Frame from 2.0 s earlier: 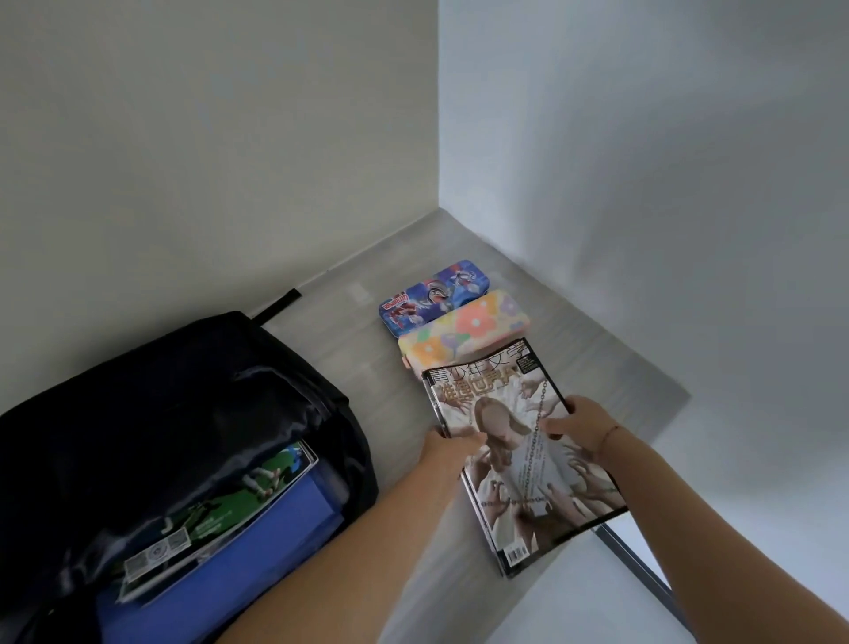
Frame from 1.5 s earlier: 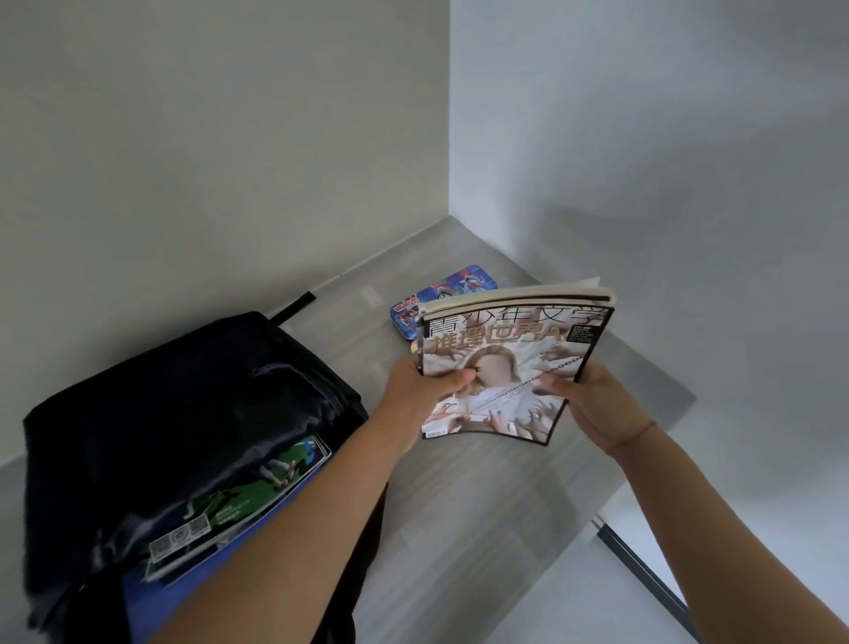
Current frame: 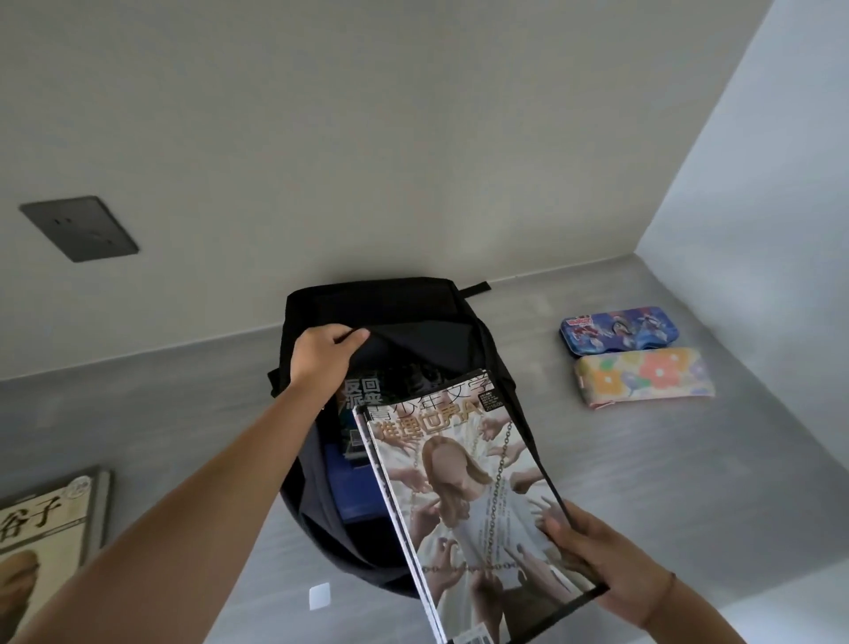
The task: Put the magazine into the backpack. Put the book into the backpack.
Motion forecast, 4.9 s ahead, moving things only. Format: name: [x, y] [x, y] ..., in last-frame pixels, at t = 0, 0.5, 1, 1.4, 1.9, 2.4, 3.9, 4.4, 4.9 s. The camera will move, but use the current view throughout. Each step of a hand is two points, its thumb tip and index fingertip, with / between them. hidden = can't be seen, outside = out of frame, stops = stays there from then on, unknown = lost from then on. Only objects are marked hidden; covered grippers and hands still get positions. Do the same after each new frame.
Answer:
stack of magazines: [471, 511] [417, 432] [411, 398] [409, 393] [413, 413] stops
cream book with portrait cover: [40, 551] [40, 551] [40, 551] [40, 551] [40, 551] [30, 592] [348, 382] [504, 506] [419, 451]
black Nike backpack: [391, 412] [395, 431] [400, 427] [398, 429] [391, 413] [391, 413] [391, 413] [387, 428] [399, 432]
left hand: [365, 328]/[365, 341] [366, 332]/[365, 351] [365, 339]/[368, 350] [364, 352]/[366, 356] [152, 449]/[145, 439] outside [276, 392]/[291, 415] [378, 404]/[381, 367] [366, 328]/[359, 353]
right hand: [542, 513]/[518, 494] [461, 432]/[455, 432] [451, 410]/[458, 415] [442, 402]/[438, 407] [189, 494]/[206, 476] [14, 622]/[50, 608] [383, 418]/[387, 381] [562, 537]/[568, 501] [467, 464]/[457, 444]

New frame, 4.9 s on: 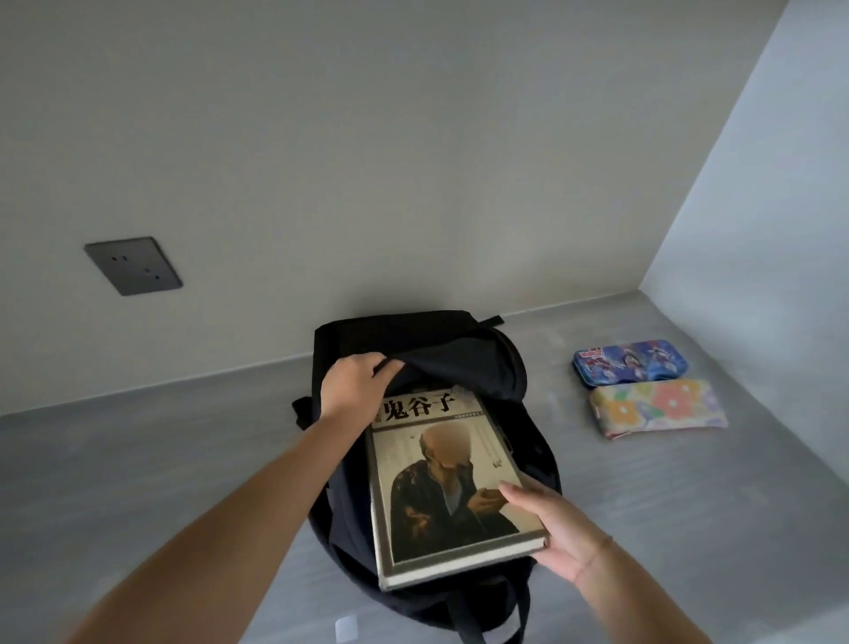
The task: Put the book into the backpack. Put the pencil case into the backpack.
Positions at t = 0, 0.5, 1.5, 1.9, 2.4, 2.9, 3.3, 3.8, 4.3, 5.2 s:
cream book with portrait cover: [446, 478] [435, 434] [430, 431] hidden hidden hidden hidden hidden hidden hidden
black Nike backpack: [427, 458] [430, 458] [435, 458] [435, 453] [431, 457] [437, 458] [435, 457] [435, 457] [436, 440] [441, 432]
left hand: [396, 358]/[389, 382] [402, 381]/[399, 392] [367, 391]/[342, 382] [373, 445]/[375, 443] [373, 532]/[384, 528] [370, 536]/[377, 544] [391, 414]/[403, 403] [422, 395]/[410, 375] [411, 344]/[413, 338] [418, 350]/[419, 344]
right hand: [495, 490]/[483, 472] [474, 453]/[464, 463] [506, 374]/[516, 362] [534, 419]/[531, 421] [561, 490]/[547, 494] [564, 491]/[540, 508] [488, 399]/[480, 370] [473, 448]/[462, 417] [476, 450]/[461, 409] [644, 399]/[640, 400]

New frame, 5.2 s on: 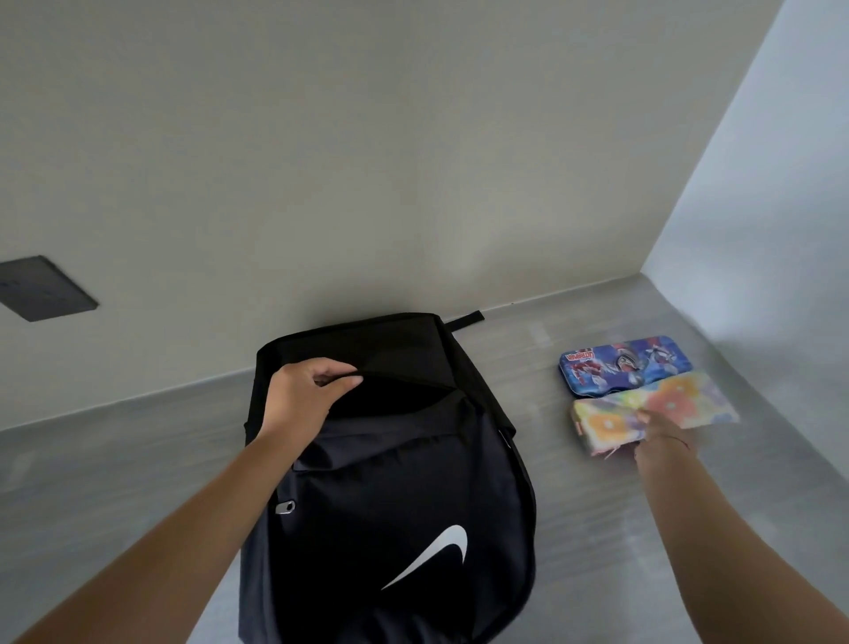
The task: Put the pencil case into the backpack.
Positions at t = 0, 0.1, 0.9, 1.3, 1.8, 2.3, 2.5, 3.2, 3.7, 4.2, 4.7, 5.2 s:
floral fabric pencil pouch: [653, 412] [652, 402] [404, 450] [363, 429] hidden hidden hidden hidden hidden hidden hidden hidden
blue cartoon pencil case: [625, 364] [625, 364] [625, 364] [625, 364] [625, 364] [625, 364] [625, 364] [627, 363] [597, 369] [436, 488] [387, 424] [375, 416]
black Nike backpack: [385, 478] [383, 478] [377, 496] [382, 496] [377, 490] [374, 484] [385, 477] [393, 462] [393, 465] [376, 492] [387, 496] [382, 501]
left hand: [361, 377]/[359, 372] [361, 378]/[359, 374] [364, 379]/[361, 378] [361, 396]/[362, 394] [348, 396]/[348, 396] [350, 386]/[348, 383] [370, 388]/[368, 382] [383, 387]/[382, 384] [382, 383]/[380, 377] [364, 379]/[360, 379] [338, 402]/[338, 398] [310, 404]/[314, 402]
right hand: [637, 413]/[633, 412] [634, 406]/[635, 406] [413, 427]/[415, 434] [403, 391]/[413, 394] [355, 406]/[354, 403] [354, 404]/[345, 395] [475, 380]/[462, 375] [594, 388]/[619, 370] [585, 371]/[593, 383] [445, 493]/[431, 480] [386, 413]/[390, 430] [377, 411]/[386, 423]

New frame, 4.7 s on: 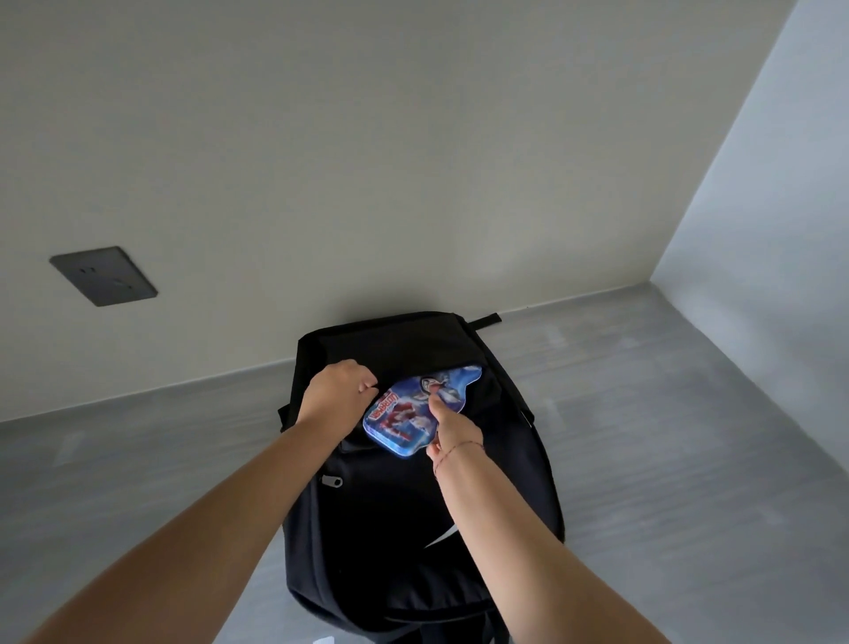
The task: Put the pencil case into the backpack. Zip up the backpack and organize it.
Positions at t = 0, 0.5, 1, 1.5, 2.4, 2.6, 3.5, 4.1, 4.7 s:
blue cartoon pencil case: [419, 405] [405, 399] [407, 389] hidden hidden hidden [437, 387] hidden hidden
left hand: [374, 385]/[373, 382] [350, 384]/[353, 384] [360, 393]/[363, 391] [357, 402]/[357, 397] [345, 432]/[332, 416] [346, 439]/[327, 420] [356, 428]/[353, 418] [340, 420]/[336, 420] [387, 400]/[378, 402]
right hand: [419, 396]/[422, 412] [410, 394]/[417, 406] [395, 392]/[389, 399] [403, 422]/[407, 415] [329, 402]/[341, 386] [336, 411]/[342, 391] [356, 414]/[358, 410] [429, 382]/[422, 375] [502, 362]/[500, 364]

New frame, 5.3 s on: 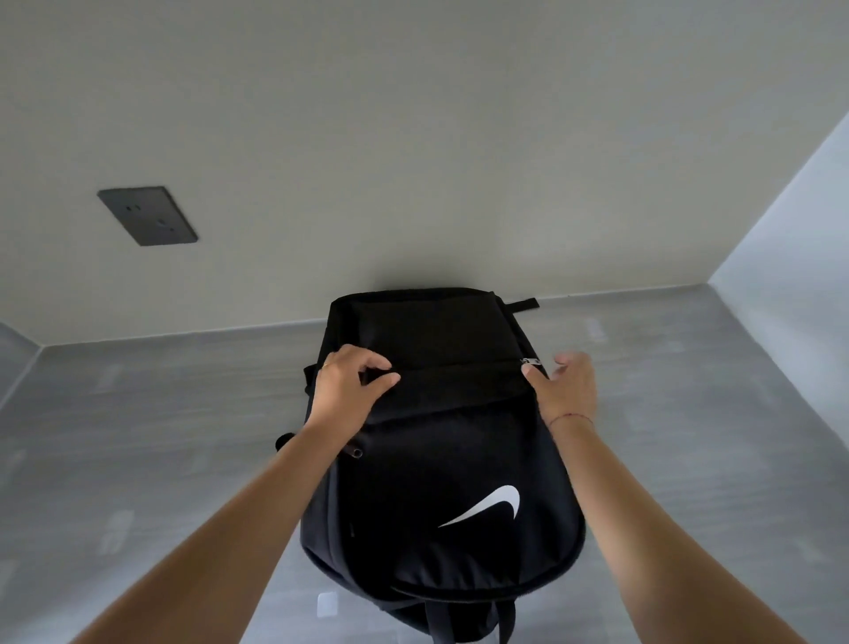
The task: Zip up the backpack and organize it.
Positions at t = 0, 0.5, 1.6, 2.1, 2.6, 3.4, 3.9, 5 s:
black Nike backpack: [440, 449] [438, 450] [420, 456] [422, 459] [433, 464] [448, 455] [440, 440] [438, 450]
left hand: [396, 374]/[392, 366] [341, 438]/[331, 455] [351, 571]/[368, 558] [415, 601]/[424, 549] [443, 575]/[432, 567] [560, 553]/[546, 547] [593, 474]/[564, 461] [392, 538]/[333, 540]
right hand: [530, 365]/[550, 361] [347, 445]/[353, 440] [381, 588]/[388, 617] [475, 619]/[466, 630] [588, 566]/[580, 572] [606, 488]/[606, 491] [594, 443]/[597, 448] [533, 491]/[529, 483]

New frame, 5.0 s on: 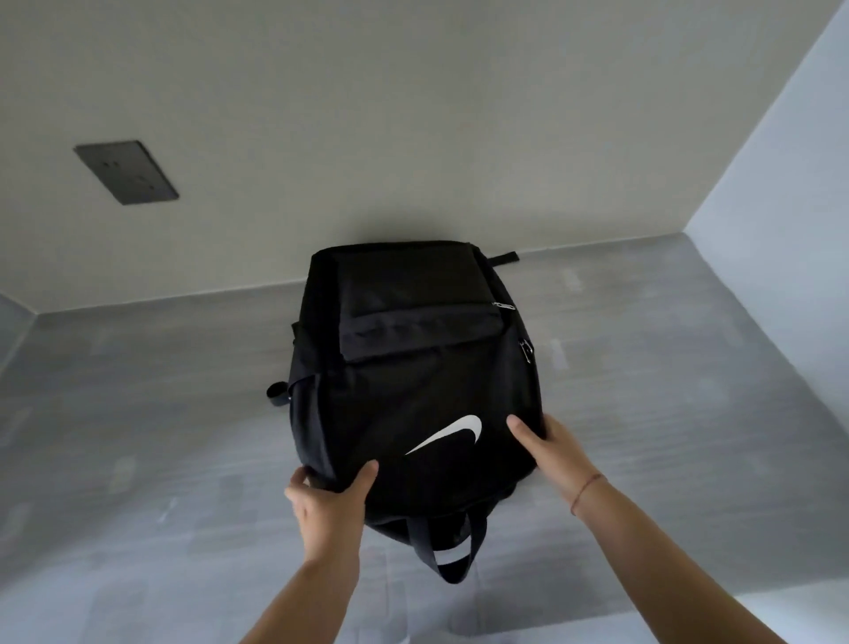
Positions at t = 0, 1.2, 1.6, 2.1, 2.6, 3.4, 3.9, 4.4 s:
black Nike backpack: [417, 385] [359, 273] [359, 258] [341, 231] [343, 269] [297, 275] [328, 305] [274, 294]
left hand: [375, 461]/[323, 468] [309, 224]/[244, 192] [340, 277]/[292, 181] [296, 183]/[261, 142] [292, 167]/[259, 136] [421, 253]/[287, 188] [316, 273]/[290, 198] [188, 262]/[191, 249]
right hand: [504, 417]/[502, 413] [402, 281]/[429, 223] [411, 276]/[422, 176] [423, 166]/[409, 156] [378, 198]/[376, 146] [283, 171]/[316, 177] [337, 191]/[338, 178] [318, 216]/[342, 171]

